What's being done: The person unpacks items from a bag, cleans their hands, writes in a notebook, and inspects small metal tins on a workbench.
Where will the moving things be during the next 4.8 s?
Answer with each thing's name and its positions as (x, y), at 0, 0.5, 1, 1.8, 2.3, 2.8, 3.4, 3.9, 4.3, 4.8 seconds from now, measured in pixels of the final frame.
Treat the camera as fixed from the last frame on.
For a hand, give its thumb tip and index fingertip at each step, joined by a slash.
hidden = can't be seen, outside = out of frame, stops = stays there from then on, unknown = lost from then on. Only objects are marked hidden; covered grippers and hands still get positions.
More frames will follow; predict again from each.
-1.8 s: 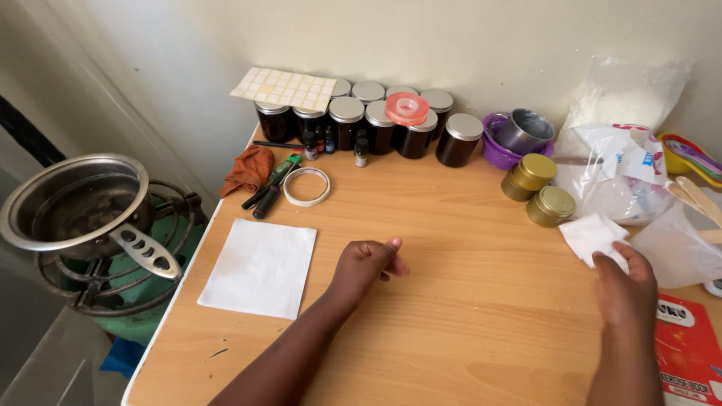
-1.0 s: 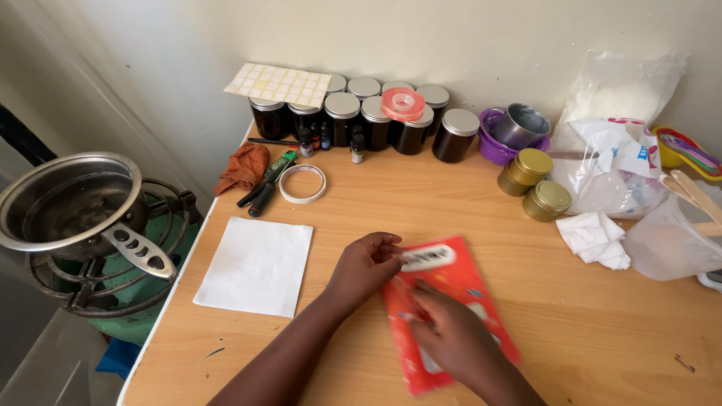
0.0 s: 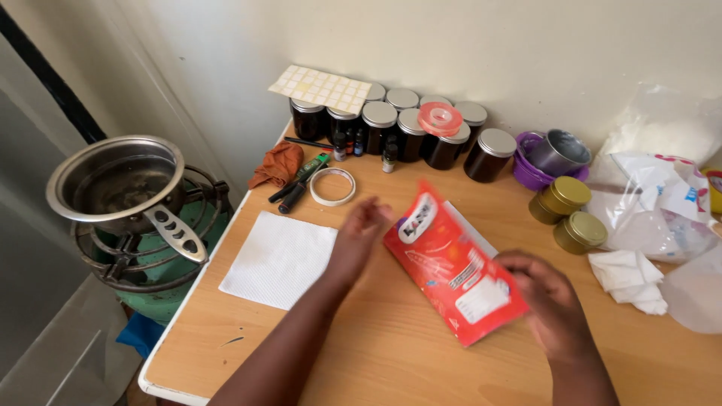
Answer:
red exercise book: (453, 265) (439, 289) (447, 293) (457, 298) (457, 299) (465, 296) (454, 284) (443, 257) stops
blue ballpoint pen: hidden hidden hidden (463, 268) (468, 247) (476, 301) (520, 278) (479, 287) (465, 288) (463, 288)
left hand: (383, 226)/(380, 199) (367, 290)/(374, 258) (407, 274)/(399, 239) (394, 263)/(401, 270) (399, 289)/(389, 261) (398, 266)/(402, 256) (402, 364)/(433, 274) (411, 341)/(431, 273) stops
right hand: (522, 274)/(499, 259) (466, 285)/(500, 247) (506, 260)/(527, 245) (504, 260)/(501, 253) (469, 274)/(478, 281) (450, 278)/(444, 255) (500, 256)/(490, 233) (420, 296)/(428, 306) (410, 302)/(425, 310) (409, 303)/(426, 311)

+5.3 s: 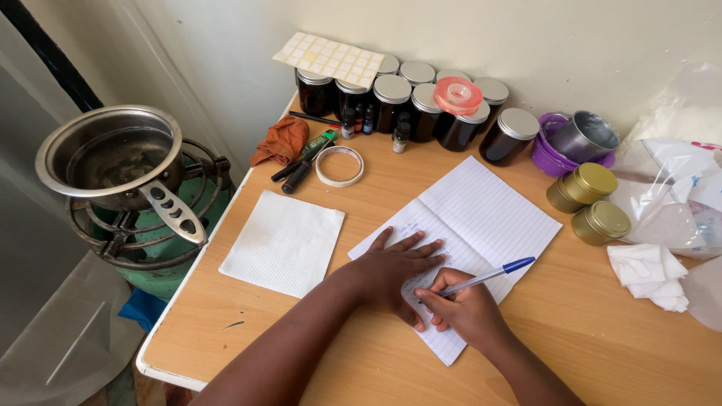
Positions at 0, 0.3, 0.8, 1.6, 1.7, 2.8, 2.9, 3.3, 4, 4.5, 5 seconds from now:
blue ballpoint pen: (476, 280) (477, 279) (478, 278) (478, 278) (482, 275) (482, 276) (486, 274) (489, 273) (492, 277) (480, 288) (490, 282)
right hand: (417, 292)/(436, 303) (417, 293)/(434, 303) (421, 287)/(438, 300) (420, 289)/(436, 301) (423, 283)/(439, 298) (425, 282)/(441, 297) (427, 281)/(440, 295) (430, 278)/(445, 293) (432, 277)/(448, 294) (419, 293)/(437, 308) (431, 282)/(447, 299)

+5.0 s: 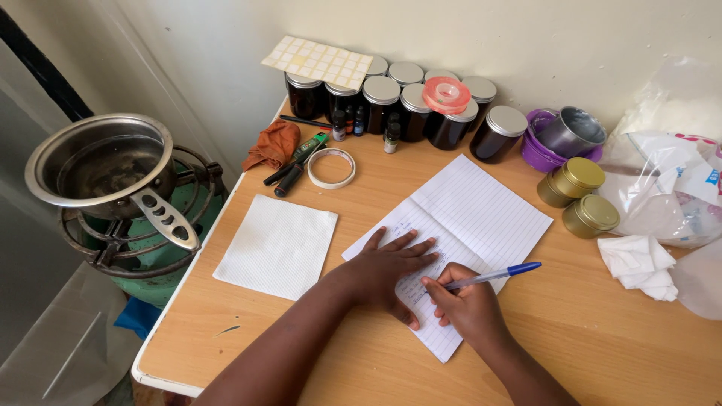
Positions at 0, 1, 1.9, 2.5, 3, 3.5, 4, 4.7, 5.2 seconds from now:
blue ballpoint pen: (482, 279) (502, 266) (473, 281) (477, 279) (477, 279) (479, 275) (482, 273) stops
left hand: (414, 331)/(437, 255) (394, 225)/(364, 159) (412, 328)/(434, 254) stops
right hand: (424, 280)/(440, 297) (444, 265)/(455, 283) (419, 292)/(434, 305) (422, 287)/(436, 302) (421, 286)/(436, 302) (425, 283)/(437, 298) (427, 281)/(438, 297) stops

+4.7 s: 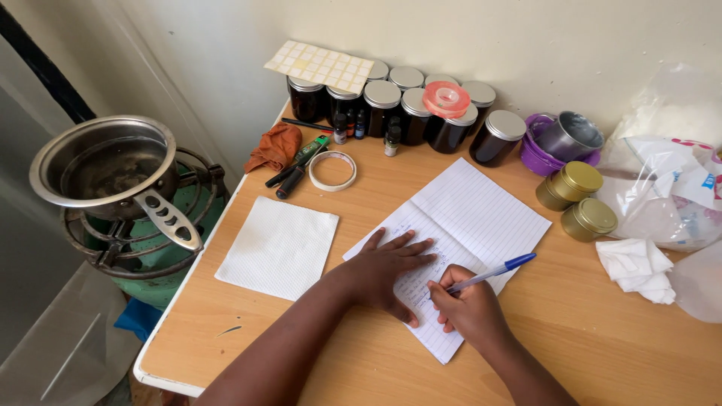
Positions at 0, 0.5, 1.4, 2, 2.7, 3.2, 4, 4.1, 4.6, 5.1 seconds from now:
blue ballpoint pen: (482, 276) (486, 272) (488, 271) (475, 250) (465, 246) stops
small gold tin: (578, 184) (578, 184) (578, 184) (578, 184) (578, 184) (577, 185) (413, 267) (415, 268) (422, 282) (418, 251)
gold tin lid: (583, 175) (583, 175) (583, 175) (583, 175) (583, 175) (583, 175) (421, 262) (423, 264) (485, 237) (501, 245)
left hand: (413, 328)/(435, 256) (412, 329)/(436, 256) (413, 330)/(436, 256) (413, 329)/(434, 251) (413, 329)/(435, 259) (430, 275)/(430, 218) (422, 307)/(417, 221) (430, 310)/(419, 226) (423, 326)/(445, 263) (435, 280)/(434, 223)
right hand: (429, 284)/(442, 299) (431, 281)/(443, 296) (434, 279)/(445, 295) (442, 278)/(466, 300) (526, 235)/(546, 224) (553, 182)/(598, 170) (404, 267)/(415, 242) (405, 265)/(414, 246) (488, 230)/(483, 218) (492, 229)/(490, 221)

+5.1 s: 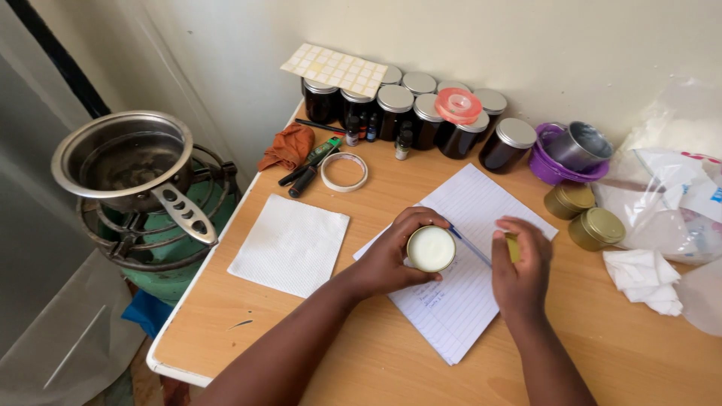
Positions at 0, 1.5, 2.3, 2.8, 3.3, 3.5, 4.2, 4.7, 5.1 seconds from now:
small gold tin: (431, 249) (433, 239) (429, 244) (432, 240) (433, 247) (426, 211) (401, 163) stops
gold tin lid: (510, 247) (508, 243) (440, 241) (439, 242) (436, 250) (429, 205) (402, 155) stops
small gold tin: (567, 202) (567, 202) (567, 202) (567, 202) (567, 202) (567, 202) (567, 202) (568, 194) (488, 198)
gold tin lid: (575, 193) (575, 193) (575, 193) (575, 193) (575, 193) (575, 193) (575, 193) (572, 187) (487, 196)
left hand: (444, 280)/(444, 225) (438, 270)/(426, 219) (442, 275)/(435, 222) (434, 249)/(429, 212) (436, 255)/(434, 231) (416, 231)/(393, 194) (395, 214)/(398, 206) (402, 216)/(405, 214) (442, 256)/(420, 204)
right hand: (500, 233)/(498, 225) (485, 243)/(525, 229) (445, 265)/(450, 228) (447, 249)/(443, 230) (443, 253)/(441, 241) (436, 204)/(434, 211) (426, 158)/(431, 152) (545, 196)/(593, 185) (479, 198)/(493, 197)

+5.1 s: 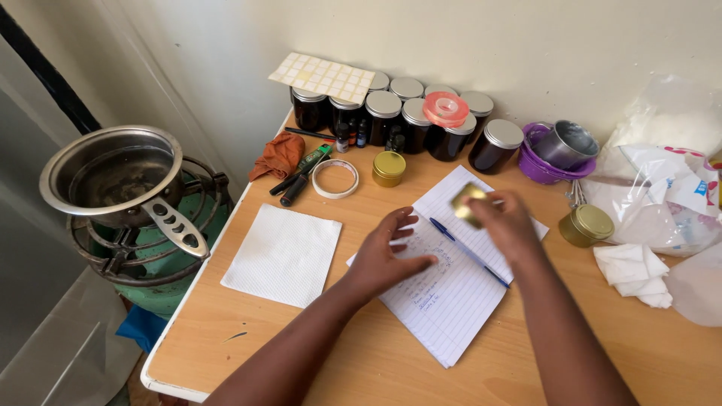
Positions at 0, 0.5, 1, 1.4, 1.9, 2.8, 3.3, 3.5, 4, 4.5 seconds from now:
blue ballpoint pen: (469, 253) (469, 253) (469, 253) (469, 253) (469, 253) (469, 253) (468, 251) (469, 250) (524, 307) (494, 279)
small gold tin: (469, 206) (418, 242) (392, 230) (380, 243) (385, 239) (384, 237) (375, 233) (382, 238) stops
gold tin lid: (474, 201) (433, 241) (463, 231) (468, 229) (474, 238) (482, 234) stops
left hand: (432, 262)/(409, 211) (440, 256)/(416, 225) (376, 207)/(401, 208) (367, 213)/(411, 203) (371, 212)/(410, 208) (372, 211)/(408, 211) (365, 207)/(400, 205) (368, 209)/(405, 209) stops
right hand: (468, 202)/(482, 200) (437, 225)/(424, 242) (482, 220)/(459, 215) (487, 216)/(463, 208) (462, 229)/(464, 206) (422, 251)/(422, 225) (482, 286)/(504, 296) (488, 272)/(504, 262) (453, 277)/(458, 283) (434, 275)/(443, 295)

